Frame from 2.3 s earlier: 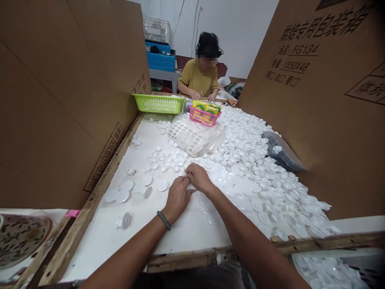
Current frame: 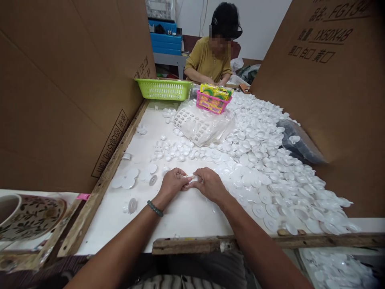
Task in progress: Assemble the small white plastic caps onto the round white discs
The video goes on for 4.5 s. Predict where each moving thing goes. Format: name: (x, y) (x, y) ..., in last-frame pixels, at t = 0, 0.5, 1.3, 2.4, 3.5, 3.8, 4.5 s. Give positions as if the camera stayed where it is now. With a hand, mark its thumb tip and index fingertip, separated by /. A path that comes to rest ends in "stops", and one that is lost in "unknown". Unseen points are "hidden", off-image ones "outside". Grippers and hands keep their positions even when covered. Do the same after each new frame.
round white disc: (190, 180) (193, 183) (194, 182) (175, 189) stops
round white disc: hidden hidden hidden (203, 187) (195, 176) (193, 178) (197, 178)
left hand: (194, 177)/(186, 176) (197, 179)/(186, 179) (198, 185)/(187, 180) (205, 188)/(206, 185) (195, 181)/(195, 171) (193, 181)/(194, 172) (199, 174)/(195, 177)
right hand: (190, 183)/(193, 177) (193, 186)/(192, 180) (194, 189)/(191, 178) (203, 164)/(204, 167) (200, 174)/(198, 178) (201, 178)/(198, 183) (200, 173)/(198, 175)

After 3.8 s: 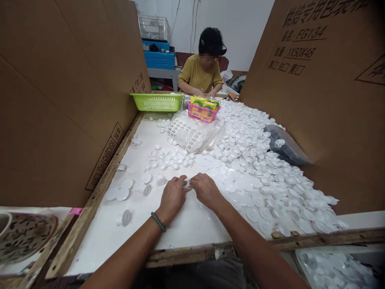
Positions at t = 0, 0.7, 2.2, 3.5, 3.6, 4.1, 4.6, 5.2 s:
round white disc: (187, 185) (190, 186) (188, 187) (181, 190) (179, 192) (168, 201) (168, 201) hidden
round white disc: hidden hidden hidden hidden hidden (153, 167) (183, 177) (187, 197)
left hand: (186, 188)/(187, 179) (192, 182)/(189, 184) (193, 187)/(185, 184) (184, 194)/(182, 187) (182, 197)/(182, 192) (159, 168)/(152, 163) (184, 174)/(182, 171) (188, 202)/(185, 194)
right hand: (194, 185)/(191, 191) (193, 180)/(191, 182) (188, 193)/(188, 185) (200, 201)/(200, 191) (197, 198)/(198, 190) (190, 189)/(193, 185) (188, 192)/(191, 192) (186, 185)/(185, 185)

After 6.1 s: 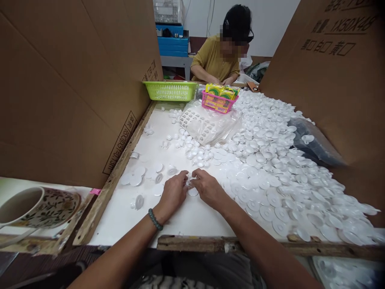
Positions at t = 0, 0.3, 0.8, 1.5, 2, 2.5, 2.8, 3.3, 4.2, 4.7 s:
round white disc: (189, 182) (190, 176) (195, 178) (196, 178) (196, 179) hidden hidden hidden (165, 193) (165, 193)
round white disc: (193, 191) (193, 191) (193, 191) (193, 191) (193, 191) (200, 191) (205, 184) (200, 178) (200, 172) (201, 170)
left hand: (189, 186)/(190, 175) (186, 184)/(189, 170) (198, 176)/(190, 173) (200, 179)/(191, 175) (201, 179)/(191, 175) (194, 195)/(192, 190) (198, 188)/(196, 188) (193, 182)/(192, 170) (199, 177)/(198, 168) (199, 174)/(200, 168)
right hand: (196, 183)/(193, 189) (196, 178)/(194, 181) (195, 182)/(193, 174) (196, 180)/(196, 174) (196, 180)/(195, 175) (202, 169)/(202, 172) (203, 167)/(204, 171) (205, 170)/(205, 176) (211, 167)/(209, 171) (208, 169)/(202, 171)

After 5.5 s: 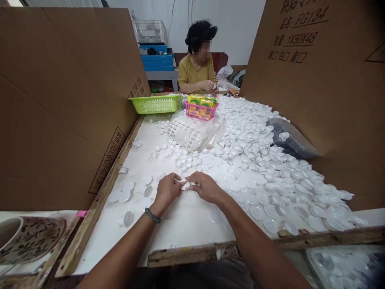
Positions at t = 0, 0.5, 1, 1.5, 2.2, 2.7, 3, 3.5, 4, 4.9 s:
round white disc: hidden hidden hidden hidden hidden (188, 191) (197, 190) (189, 185) (186, 186) (183, 187)
small white plastic cap: hidden hidden hidden hidden hidden hidden hidden (192, 178) (187, 182) (185, 184)
left hand: (185, 181)/(181, 182) (188, 184)/(179, 186) (191, 185)/(184, 186) (189, 184)/(183, 186) (192, 188)/(184, 187) (189, 193)/(187, 189) (197, 195)/(197, 195) (189, 189)/(187, 180) (187, 189)/(187, 178) (185, 190)/(185, 181)
right hand: (188, 186)/(184, 181) (185, 189)/(182, 185) (189, 192)/(188, 189) (188, 192)/(188, 187) (187, 195)/(186, 189) (197, 176)/(196, 173) (197, 176)/(193, 165) (194, 179)/(195, 184) (195, 186)/(191, 191) (192, 186)/(190, 193)

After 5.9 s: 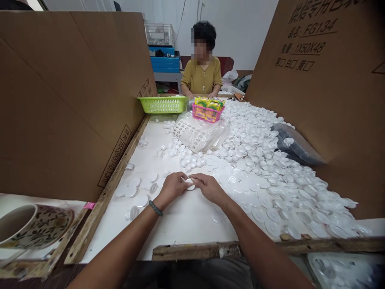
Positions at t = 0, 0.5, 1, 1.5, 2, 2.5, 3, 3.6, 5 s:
left hand: (193, 183)/(189, 183) (195, 184)/(187, 181) (196, 183)/(186, 184) (194, 185)/(184, 187) (196, 186)/(187, 186) (194, 180)/(185, 182) (193, 180)/(185, 181) (193, 184)/(185, 180) (197, 192)/(196, 189)
right hand: (193, 180)/(189, 181) (190, 191)/(192, 187) (194, 185)/(194, 182) (190, 189)/(192, 186) (192, 188)/(191, 185) (189, 187)/(191, 184) (191, 185)/(193, 183) (187, 186)/(194, 189) (195, 176)/(187, 167)

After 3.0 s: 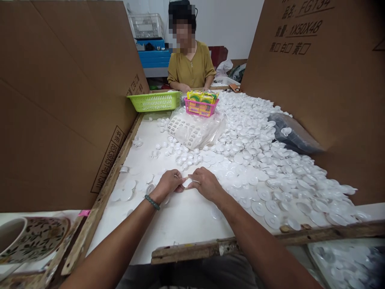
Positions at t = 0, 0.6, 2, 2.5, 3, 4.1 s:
round white disc: hidden hidden (192, 186) (184, 182) stops
small white plastic cap: hidden hidden hidden hidden (194, 175) (184, 182)
left hand: (190, 177)/(182, 180) (190, 181)/(182, 179) (194, 190)/(193, 187) (185, 186)/(184, 179) (186, 188)/(185, 179) (183, 187)/(183, 176)
right hand: (187, 183)/(190, 181) (184, 185)/(191, 187) (192, 174)/(182, 165) (194, 174)/(193, 174) (196, 176)/(196, 178) (189, 185)/(186, 191)

